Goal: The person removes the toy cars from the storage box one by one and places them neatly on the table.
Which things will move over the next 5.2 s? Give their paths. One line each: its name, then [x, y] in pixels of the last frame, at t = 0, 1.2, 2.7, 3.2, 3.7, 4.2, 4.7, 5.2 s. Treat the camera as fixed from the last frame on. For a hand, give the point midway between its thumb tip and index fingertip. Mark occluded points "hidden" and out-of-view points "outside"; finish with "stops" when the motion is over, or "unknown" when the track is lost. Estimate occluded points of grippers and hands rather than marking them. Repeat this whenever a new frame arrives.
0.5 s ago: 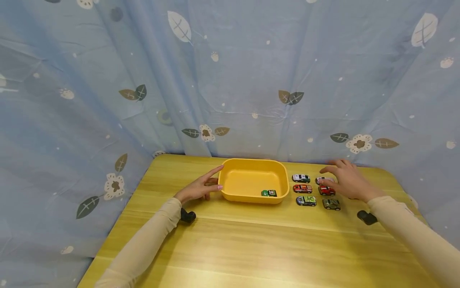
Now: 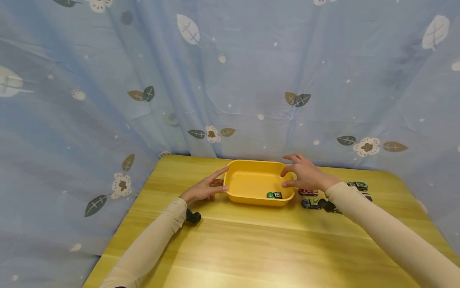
green toy car: [274, 195] [274, 195] [306, 181] [333, 185] [365, 195] [372, 211] stops
right hand: [280, 182] [272, 198] [304, 182] [333, 186] [365, 194] [369, 211] stops

